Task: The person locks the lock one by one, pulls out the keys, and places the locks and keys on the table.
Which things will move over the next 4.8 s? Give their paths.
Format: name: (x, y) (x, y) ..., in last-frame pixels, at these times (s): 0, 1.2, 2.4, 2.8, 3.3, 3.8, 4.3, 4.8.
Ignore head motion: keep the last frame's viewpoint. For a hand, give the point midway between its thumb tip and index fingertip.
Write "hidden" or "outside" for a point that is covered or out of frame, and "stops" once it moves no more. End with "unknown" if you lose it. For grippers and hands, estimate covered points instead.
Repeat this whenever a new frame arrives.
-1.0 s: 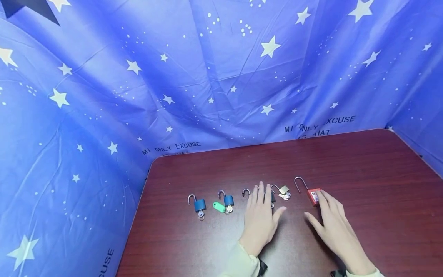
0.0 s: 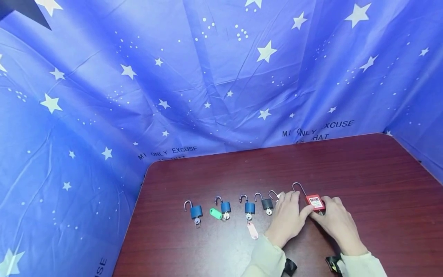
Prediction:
red padlock: (315, 202) (307, 192) (288, 192) (281, 194) (280, 193) (279, 192) (281, 191) (278, 186)
large key on a ring: (320, 213) hidden (296, 206) (290, 207) (290, 207) (289, 206) (291, 206) (286, 198)
left hand: (311, 199) (308, 190) (284, 179) (275, 176) stops
right hand: (322, 207) (315, 196) (298, 194) (292, 196) stops

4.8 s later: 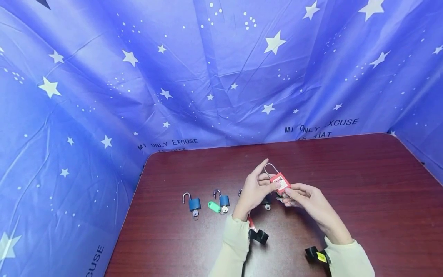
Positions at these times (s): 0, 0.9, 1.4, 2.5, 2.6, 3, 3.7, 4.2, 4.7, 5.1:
red padlock: (280, 182) (278, 180) (287, 181) (302, 188) stops
large key on a ring: (287, 195) (284, 194) (293, 195) (311, 205) (311, 206) (310, 209) (311, 210) hidden hidden hidden
left hand: (281, 172) (279, 171) (286, 172) (306, 180) (306, 181) (308, 181) (293, 176) (278, 179) (278, 185) (279, 187)
right hand: (292, 191) (289, 195) (299, 202) (322, 211) (322, 210) (320, 215) (313, 199) (292, 192) (285, 193) (288, 196)

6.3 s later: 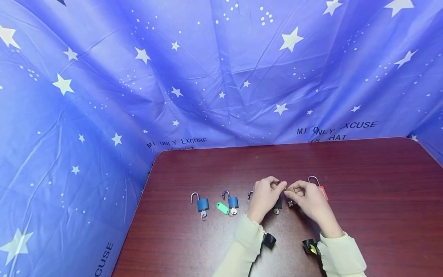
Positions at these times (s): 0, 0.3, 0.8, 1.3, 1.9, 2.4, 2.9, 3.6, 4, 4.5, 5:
small brass padlock: (289, 192) (290, 191) (286, 188) (282, 183) (285, 182) (286, 183) (284, 180) (277, 177) (281, 178) (283, 176) (266, 160)
bunch of small silver keys: (291, 203) (291, 203) (287, 201) (287, 196) hidden hidden hidden (285, 183) (287, 186) (285, 184) (289, 189)
left hand: (290, 183) (289, 181) (290, 178) (286, 174) (287, 176) (289, 177) (286, 174) (281, 170) (286, 172) (286, 171) (268, 158)
right hand: (293, 192) (292, 192) (288, 192) (289, 187) (295, 184) (294, 182) (290, 179) (294, 183) (294, 183) (292, 184) (296, 189)

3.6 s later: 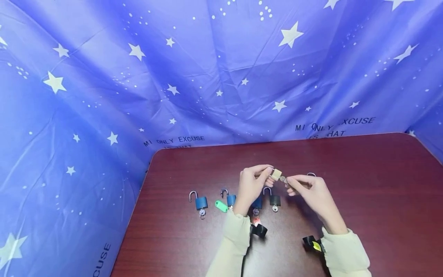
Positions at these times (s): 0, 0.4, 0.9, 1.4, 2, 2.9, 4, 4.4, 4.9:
small brass padlock: (276, 175) (281, 176) (282, 174) (265, 158) (282, 179) (285, 188) stops
bunch of small silver keys: (284, 181) (286, 184) (284, 183) (288, 187) (294, 203) stops
left hand: (280, 168) (285, 170) (285, 169) (267, 156) (285, 174) (290, 185) (283, 181) (272, 177) (270, 184)
right hand: (293, 181) (293, 181) (291, 182) (296, 186) (299, 199) (300, 201) (301, 194) (299, 187) (283, 199)

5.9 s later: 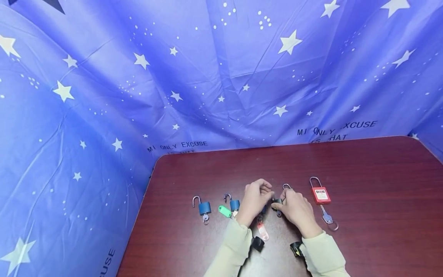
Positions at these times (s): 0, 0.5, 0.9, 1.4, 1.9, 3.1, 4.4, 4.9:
black padlock: (276, 202) (274, 196) (274, 194) (274, 188) (276, 185) (277, 187) (276, 184) (266, 179)
single small silver key: (279, 213) (276, 206) (277, 204) hidden hidden hidden (278, 194) (275, 197)
left hand: (279, 190) (278, 184) (276, 183) (274, 179) (275, 180) (280, 181) (282, 185) (273, 180)
right hand: (283, 205) (280, 196) (280, 193) (281, 189) (285, 184) (285, 183) (286, 193) (284, 200)

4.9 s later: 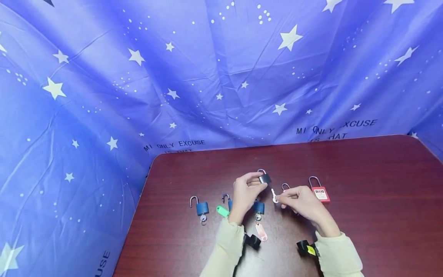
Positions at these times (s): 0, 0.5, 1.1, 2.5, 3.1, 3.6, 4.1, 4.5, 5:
black padlock: (265, 178) (271, 191) stops
single small silver key: (274, 197) (277, 205) (275, 209) hidden hidden hidden hidden hidden hidden
blue padlock: (259, 207) hidden hidden (259, 206) (257, 208) (256, 205) (258, 201) (257, 197) (257, 195)
key with pink tag: (260, 228) (260, 228) (260, 228) (260, 228) (261, 228) (261, 228) (262, 225) (263, 219) (262, 215)
left hand: (272, 180) (278, 190) (279, 193) (259, 194) (261, 201) (259, 201) (259, 194) (257, 189) (258, 185)
right hand: (283, 200) (288, 207) (287, 210) (268, 209) (266, 209) (263, 210) (264, 204) (263, 198) (261, 197)

